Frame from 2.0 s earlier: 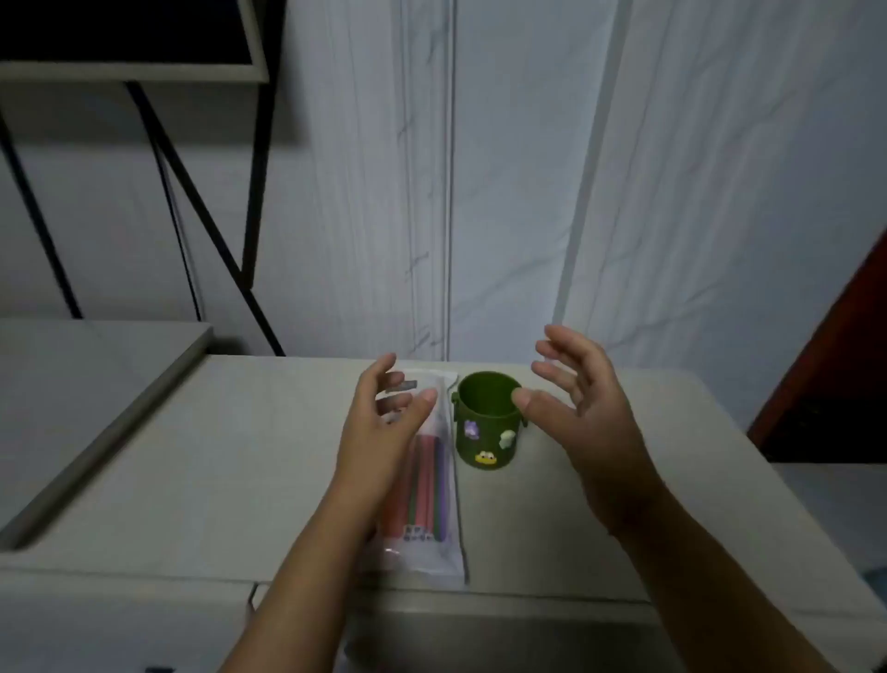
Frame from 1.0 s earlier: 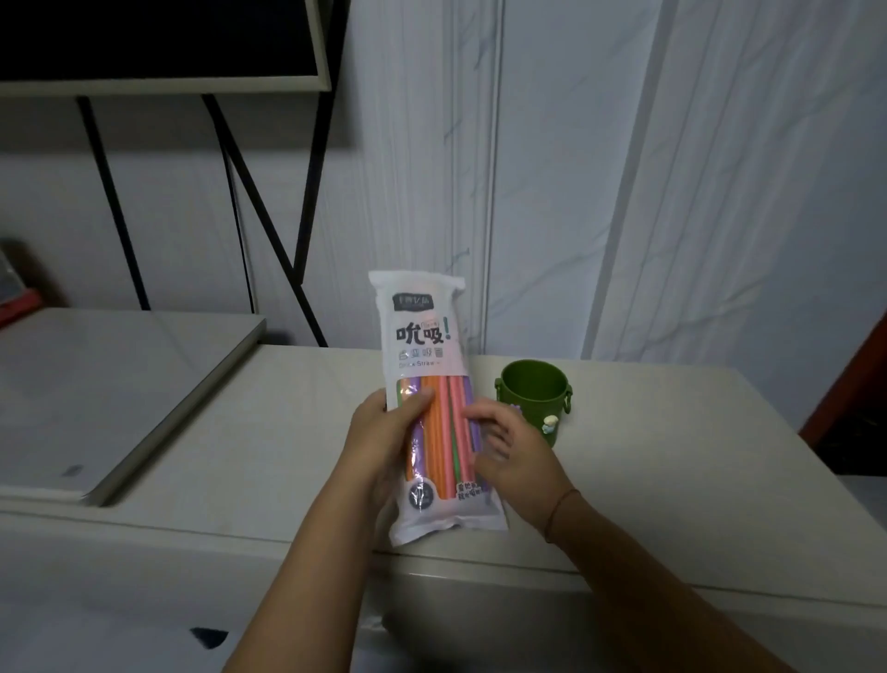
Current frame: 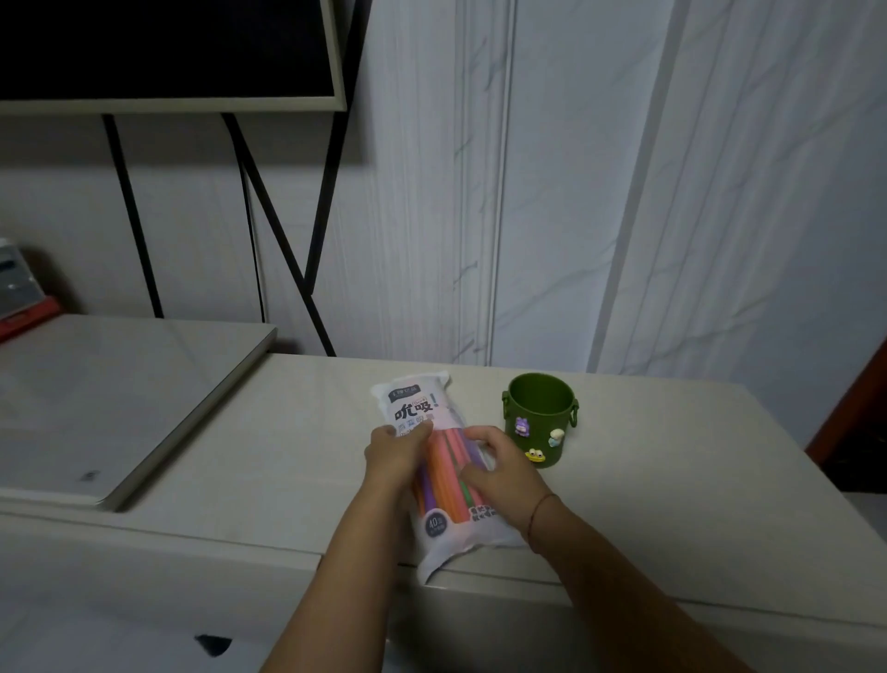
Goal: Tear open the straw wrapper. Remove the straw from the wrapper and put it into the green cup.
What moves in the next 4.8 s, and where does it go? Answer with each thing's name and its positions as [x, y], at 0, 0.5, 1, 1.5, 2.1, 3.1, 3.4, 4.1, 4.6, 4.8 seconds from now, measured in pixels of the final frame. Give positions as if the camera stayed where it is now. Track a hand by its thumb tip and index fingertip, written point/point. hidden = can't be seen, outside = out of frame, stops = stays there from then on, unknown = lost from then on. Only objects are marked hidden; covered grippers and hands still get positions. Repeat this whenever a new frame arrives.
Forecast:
white plastic straw packet: [441, 465] [435, 422] [449, 404] [475, 423] [469, 419] [479, 411] [487, 403] [487, 350] [455, 364] [430, 345]
left hand: [436, 414]/[407, 429] [432, 390]/[425, 388] [427, 317]/[437, 295] [471, 269]/[485, 306] [482, 281]/[474, 306] [454, 306]/[464, 320] [470, 292]/[468, 316] [543, 343]/[579, 416] [467, 351]/[459, 342] [474, 350]/[456, 332]
right hand: [463, 464]/[461, 434] [451, 457]/[448, 407] [466, 324]/[464, 306] [478, 260]/[487, 292] [476, 282]/[460, 301] [516, 306]/[519, 315] [559, 315]/[555, 324] [569, 336]/[549, 327] [567, 358]/[542, 352] [577, 347]/[539, 344]

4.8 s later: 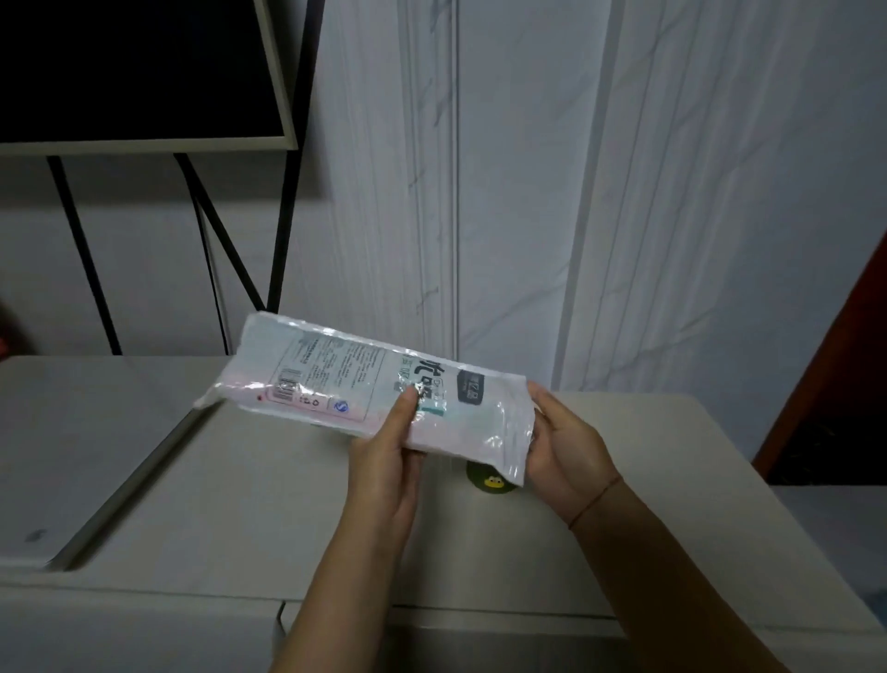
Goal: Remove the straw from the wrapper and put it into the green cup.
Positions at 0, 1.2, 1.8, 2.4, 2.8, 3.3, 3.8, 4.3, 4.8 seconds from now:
white plastic straw packet: [377, 390] [363, 420] [352, 434] [323, 454] [335, 449] [313, 453] [312, 459] [331, 460] [302, 463]
bunch of five multicolored straws: hidden [494, 440] [499, 427] [485, 421] [490, 431] [509, 419] [530, 415] [504, 426] [538, 411]
left hand: [422, 390]/[407, 370] [418, 411]/[406, 396] [402, 413]/[386, 402] [382, 426]/[365, 420] [397, 426]/[380, 417] [378, 424]/[357, 416] [373, 427]/[349, 422] [376, 423]/[368, 417] [355, 426]/[342, 422]
right hand: [522, 381]/[489, 378] [497, 421]/[491, 420] [514, 416]/[508, 413] [529, 400]/[524, 392] [494, 421]/[482, 408] [523, 403]/[516, 401] [541, 393]/[530, 396] [489, 412]/[481, 416] [548, 394]/[538, 397]

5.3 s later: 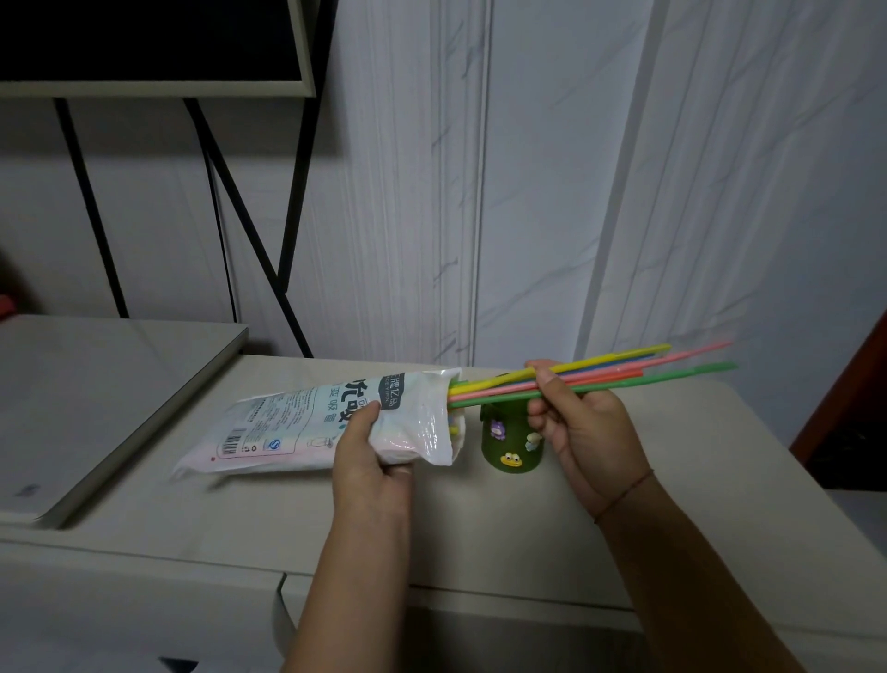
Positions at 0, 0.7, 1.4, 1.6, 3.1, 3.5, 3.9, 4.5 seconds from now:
white plastic straw packet: [324, 423] [279, 440] [325, 430] [332, 429] [357, 396] [376, 427] [341, 441] [358, 433]
bunch of five multicolored straws: [582, 377] [671, 361] [613, 356] [600, 363] [608, 369] stops
bunch of green, orange and yellow straws: hidden hidden hidden hidden [520, 429] [508, 415] [521, 401] [515, 407]
left hand: [390, 400]/[371, 393] [344, 403]/[328, 397] [384, 402]/[365, 399] [393, 404]/[372, 399] [435, 392]/[411, 377] [427, 401]/[411, 393] [400, 410]/[383, 404] [417, 406]/[398, 401]
right hand: [541, 368]/[525, 365] [659, 341]/[654, 352] [571, 360]/[568, 368] [547, 382]/[550, 375] [520, 396]/[507, 398] [514, 397]/[515, 400] [565, 379]/[557, 381] [520, 386]/[520, 391]

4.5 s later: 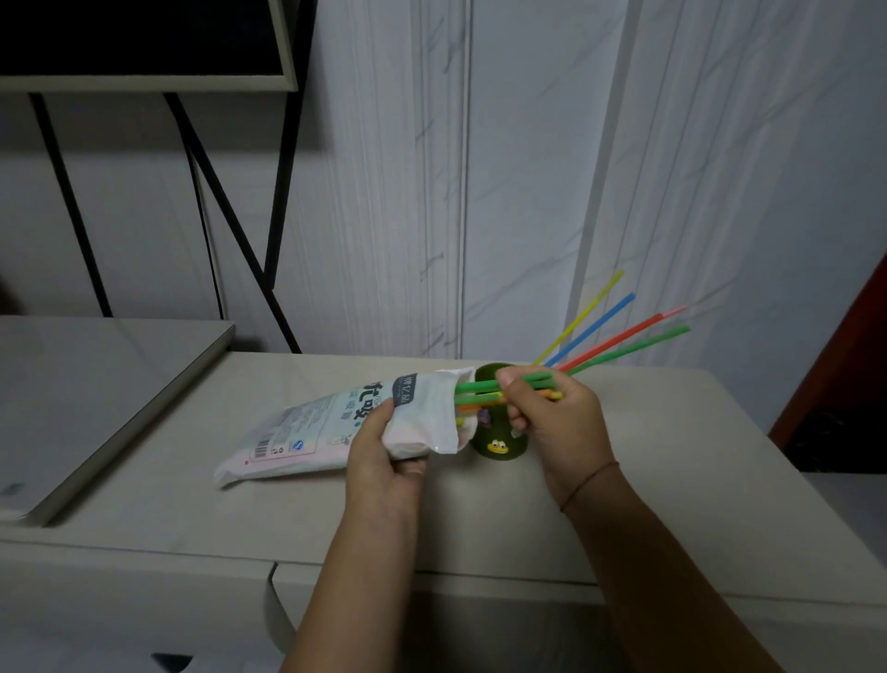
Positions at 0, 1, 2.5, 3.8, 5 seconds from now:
white plastic straw packet: [346, 423] [316, 432] [315, 439] [372, 427] [343, 374]
bunch of green, orange and yellow straws: [499, 393] [556, 374] [589, 352] [586, 348] [583, 337]
left hand: [404, 396]/[385, 392] [378, 400]/[359, 397] [379, 405]/[357, 401] [435, 406]/[405, 402] [434, 383]/[397, 365]
right hand: [503, 372]/[503, 377] [533, 359]/[524, 363] [531, 368]/[531, 372] [590, 349]/[584, 353] [511, 390]/[495, 389]

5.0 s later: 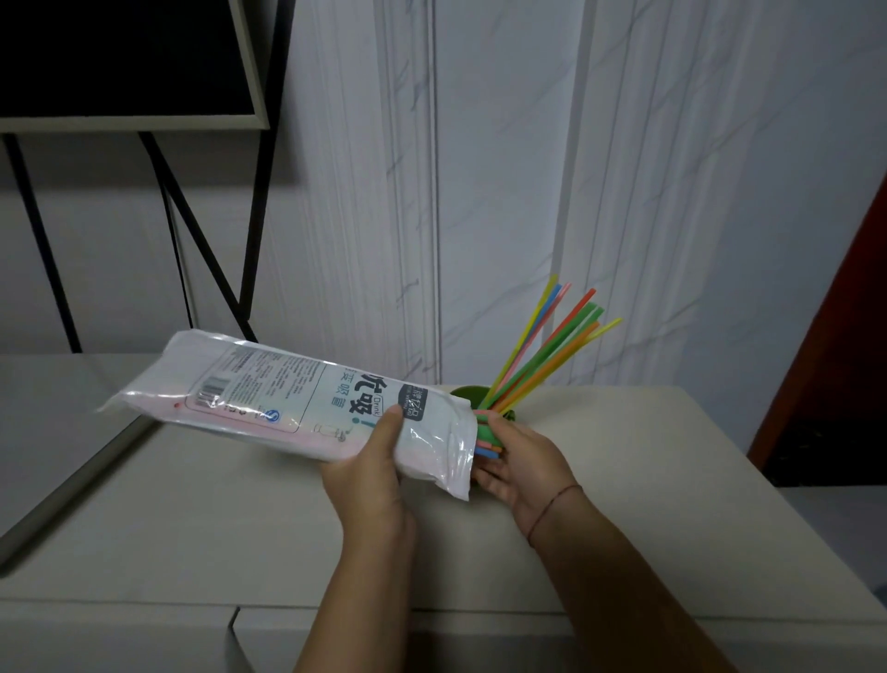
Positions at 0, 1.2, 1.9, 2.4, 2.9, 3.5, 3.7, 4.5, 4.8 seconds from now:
white plastic straw packet: [308, 402] [296, 445] [302, 444] [287, 457] [272, 462] [277, 458] [277, 457] [278, 462] [269, 463]
bunch of pink and green straws: [486, 427] [463, 413] [500, 398] [527, 386] [591, 381] [535, 376] [536, 379] [526, 375] [526, 375]
bunch of green and orange straws: hidden [473, 425] [469, 421] [455, 418] [445, 419] [457, 428] [456, 427] [465, 432] [470, 417]
left hand: [401, 409]/[364, 391] [365, 422]/[344, 412] [364, 421]/[348, 412] [356, 426]/[347, 413] [343, 431]/[326, 424] [355, 430]/[335, 423] [353, 431]/[333, 426] [355, 432]/[333, 430] [342, 426]/[322, 425]
right hand: [481, 413]/[466, 413] [507, 405]/[496, 407] [503, 383]/[494, 381] [541, 368]/[531, 371] [587, 365]/[581, 367] [511, 382]/[515, 410] [506, 392]/[512, 396] [458, 424]/[461, 417] [497, 400]/[485, 395]

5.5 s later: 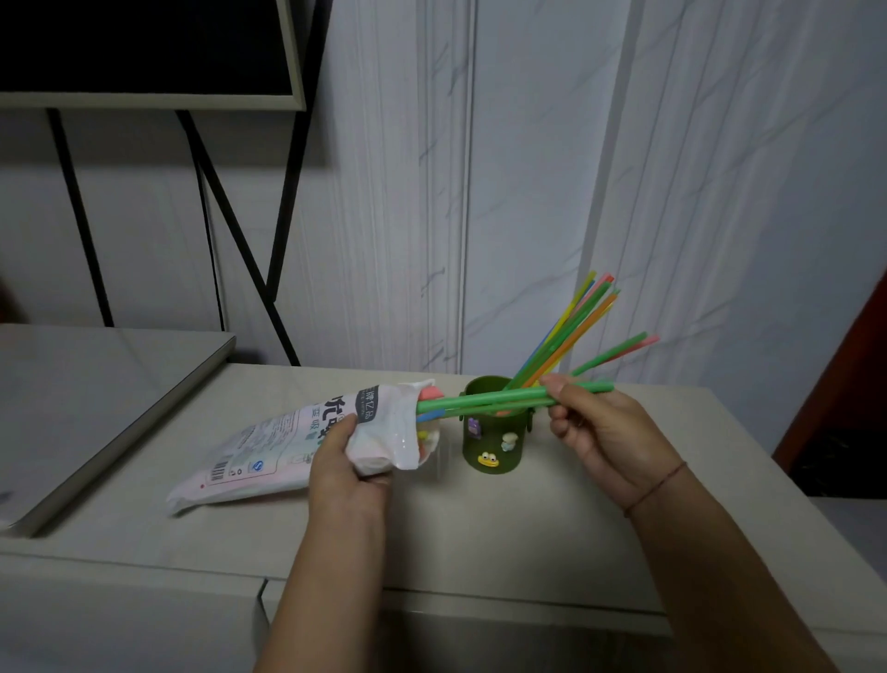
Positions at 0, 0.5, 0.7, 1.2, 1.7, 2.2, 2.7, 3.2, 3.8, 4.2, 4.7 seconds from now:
white plastic straw packet: [305, 444] [328, 443] [297, 448] [296, 450] [306, 446] [326, 442] [326, 430] [313, 383] [329, 442] [344, 439] [368, 435]
bunch of green and orange straws: [510, 400] [520, 401] [547, 392] [620, 379] [611, 375] [567, 376] stops
bunch of pink and orange straws: [431, 394] [451, 396] [428, 395] [426, 399] [434, 401] [454, 408] [466, 410] [497, 435] [516, 402] [551, 402] [575, 403]
left hand: [368, 410]/[364, 401] [384, 413]/[372, 408] [364, 413]/[358, 404] [367, 415]/[358, 415] [373, 415]/[360, 410] [390, 417]/[369, 417] [396, 410]/[372, 405] [407, 394]/[371, 386] [395, 415]/[375, 412] [412, 416]/[393, 412] [438, 419]/[412, 413]
right hand: [543, 382]/[535, 379] [496, 390]/[492, 392] [549, 371]/[549, 377] [636, 357]/[638, 366] [598, 359]/[597, 362] [537, 375]/[532, 386] [512, 410]/[521, 434] [490, 410]/[472, 422] [539, 383]/[535, 391] [560, 387]/[560, 390] [536, 394]/[535, 396]

